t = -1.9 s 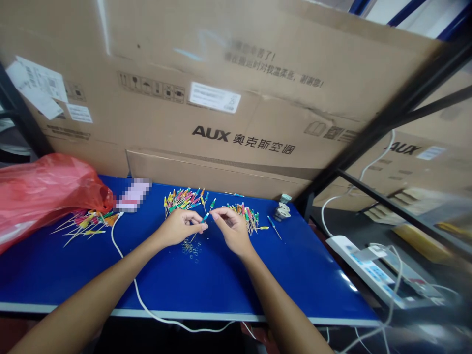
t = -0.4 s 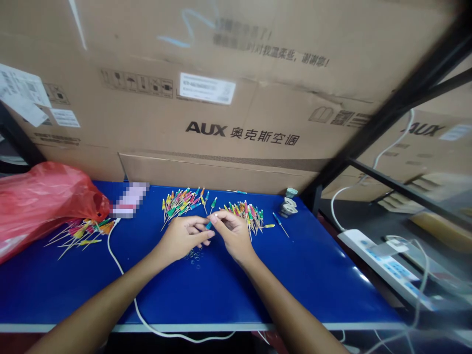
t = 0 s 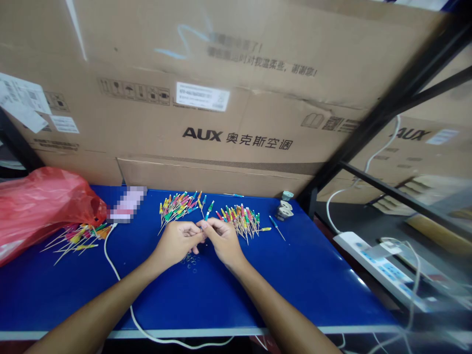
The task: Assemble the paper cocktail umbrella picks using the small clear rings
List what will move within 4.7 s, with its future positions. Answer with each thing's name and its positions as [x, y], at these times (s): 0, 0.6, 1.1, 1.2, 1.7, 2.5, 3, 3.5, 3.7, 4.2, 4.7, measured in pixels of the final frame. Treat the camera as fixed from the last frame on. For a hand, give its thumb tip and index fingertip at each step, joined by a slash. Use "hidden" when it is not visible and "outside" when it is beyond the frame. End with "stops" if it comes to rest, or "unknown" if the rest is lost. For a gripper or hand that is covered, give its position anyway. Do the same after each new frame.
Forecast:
blue paper cocktail umbrella: [202, 230] [204, 218] [238, 200] [261, 198] [255, 215] hidden hidden hidden hidden hidden hidden
green paper cocktail umbrella: hidden hidden hidden hidden hidden [197, 210] [208, 216] [204, 213] stops
left hand: [206, 232]/[203, 238] [204, 230]/[199, 236] [197, 230]/[198, 221] [186, 224]/[188, 217] [175, 220]/[175, 220] [193, 215]/[193, 214] [205, 228]/[206, 227] [198, 222]/[201, 223] [197, 223]/[200, 225] [199, 221]/[202, 223] [201, 221]/[203, 226]
right hand: [202, 224]/[199, 231] [202, 226]/[199, 228] [237, 205]/[237, 198] [259, 203]/[259, 198] [259, 212]/[257, 212] [235, 206]/[229, 206] [210, 219]/[209, 224] [209, 217]/[209, 221] [211, 219]/[210, 223] [212, 218]/[209, 219] [211, 218]/[210, 224]

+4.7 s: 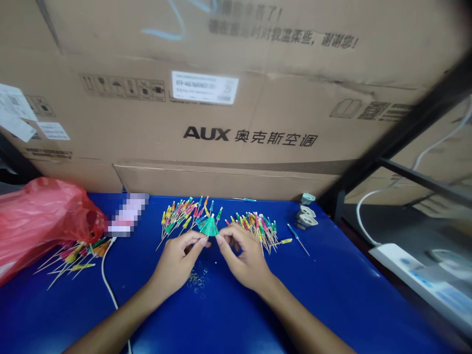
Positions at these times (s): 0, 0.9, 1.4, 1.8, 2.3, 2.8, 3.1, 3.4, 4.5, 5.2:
green paper cocktail umbrella: [209, 226] [206, 224] [210, 235] [213, 240] [208, 239] [209, 235] [203, 241] [195, 244] [185, 225] [200, 242]
left hand: [206, 239]/[209, 242] [205, 238]/[210, 241] [208, 245]/[211, 252] [205, 247]/[201, 262] [208, 248]/[205, 260] [198, 234]/[202, 235] [198, 232]/[199, 226] [194, 230]/[194, 234] [190, 227]/[183, 234] [206, 247]/[198, 249]
right hand: [218, 237]/[217, 243] [217, 236]/[214, 235] [210, 242]/[203, 241] [215, 246]/[208, 245] [211, 243]/[208, 253] [211, 239]/[212, 249] [205, 244]/[205, 254] [199, 258]/[198, 265] [216, 263]/[200, 265] [216, 236]/[212, 236]

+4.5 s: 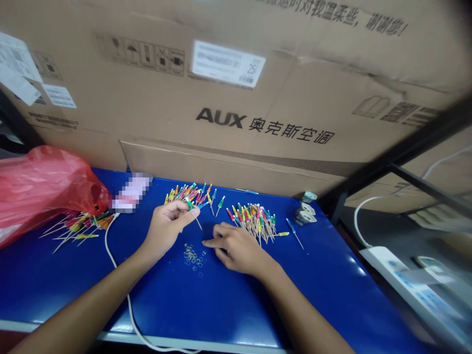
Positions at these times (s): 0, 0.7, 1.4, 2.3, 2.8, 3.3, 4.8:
green paper cocktail umbrella: [192, 207] [205, 225] [212, 231] [218, 225] [218, 221] [217, 219] [254, 210]
left hand: [197, 210]/[189, 216] [211, 230]/[202, 232] [216, 239]/[208, 240] [214, 236]/[217, 241] [214, 235]/[213, 237] [213, 234]/[212, 238] [195, 225]/[197, 220]
right hand: [217, 246]/[202, 247] [221, 221]/[217, 221] [223, 228]/[216, 223] [222, 219]/[217, 216] [215, 225]/[210, 225] [215, 225]/[213, 228] [254, 213]/[258, 218]

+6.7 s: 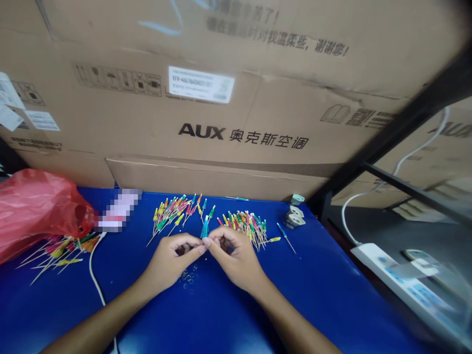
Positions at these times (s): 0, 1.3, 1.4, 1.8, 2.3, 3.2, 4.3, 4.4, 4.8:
blue paper cocktail umbrella: [205, 230] [202, 227] [202, 227] [204, 228] [204, 229] [198, 223] [207, 238] [207, 235] [205, 242]
left hand: [204, 246]/[204, 245] [199, 237]/[201, 243] [200, 237]/[201, 243] [202, 241]/[205, 249] [202, 240]/[205, 247] [198, 239]/[201, 245] [201, 246]/[199, 259] [201, 246]/[202, 257] [201, 249]/[203, 260]
right hand: [206, 239]/[208, 244] [214, 234]/[212, 239] [213, 234]/[211, 239] [209, 238]/[208, 244] [210, 238]/[208, 243] [203, 241]/[194, 233] [207, 243]/[203, 238] [207, 242]/[203, 237] [205, 246]/[198, 240]

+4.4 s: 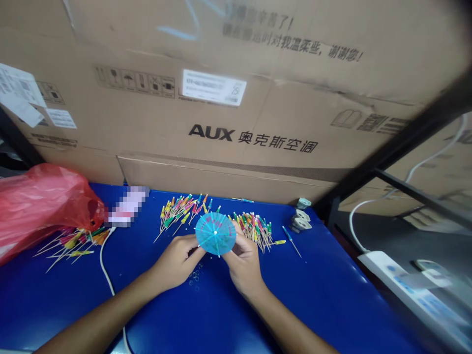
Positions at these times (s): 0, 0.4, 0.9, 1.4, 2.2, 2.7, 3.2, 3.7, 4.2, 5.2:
blue paper cocktail umbrella: [215, 234] [213, 241] [215, 238] [212, 232] [198, 235] [197, 229] [189, 222] [192, 225] [205, 238] [209, 244]
left hand: [209, 245]/[209, 255] [209, 247]/[210, 258] [209, 247]/[209, 258] [210, 244]/[213, 247] [197, 226]/[198, 225] [202, 236]/[203, 234] [196, 227]/[185, 232] [199, 231]/[188, 236] [209, 247]/[202, 247] [212, 253]/[206, 252]
right hand: [216, 241]/[212, 236] [214, 244]/[207, 238] [216, 243]/[210, 242] [214, 238]/[208, 234] [200, 245]/[199, 246] [202, 246]/[195, 251] [197, 261]/[184, 255] [195, 261]/[193, 262] [221, 233]/[217, 234] [220, 236]/[215, 232]

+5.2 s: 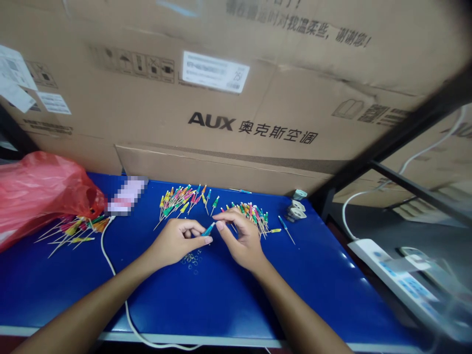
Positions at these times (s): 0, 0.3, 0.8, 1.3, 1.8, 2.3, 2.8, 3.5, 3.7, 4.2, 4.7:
blue paper cocktail umbrella: [208, 231] [207, 231] [210, 227] [214, 228] [214, 227] [212, 226] [215, 221] [213, 217] [212, 216] [270, 189] [260, 212]
left hand: [210, 239]/[205, 238] [210, 239]/[205, 239] [213, 239]/[214, 235] [211, 238]/[212, 243] [211, 238]/[211, 241] [211, 239]/[208, 242] [210, 236]/[203, 241] [209, 234]/[202, 241] [209, 233]/[201, 241] [192, 217]/[193, 217] [182, 219]/[177, 219]
right hand: [219, 223]/[214, 220] [211, 226]/[209, 224] [214, 220]/[212, 221] [219, 219]/[210, 215] [218, 219]/[211, 226] [219, 218]/[212, 212] [212, 222]/[209, 232] [208, 223]/[202, 226] [207, 224]/[204, 233] [261, 192]/[262, 204] [259, 209]/[267, 222]

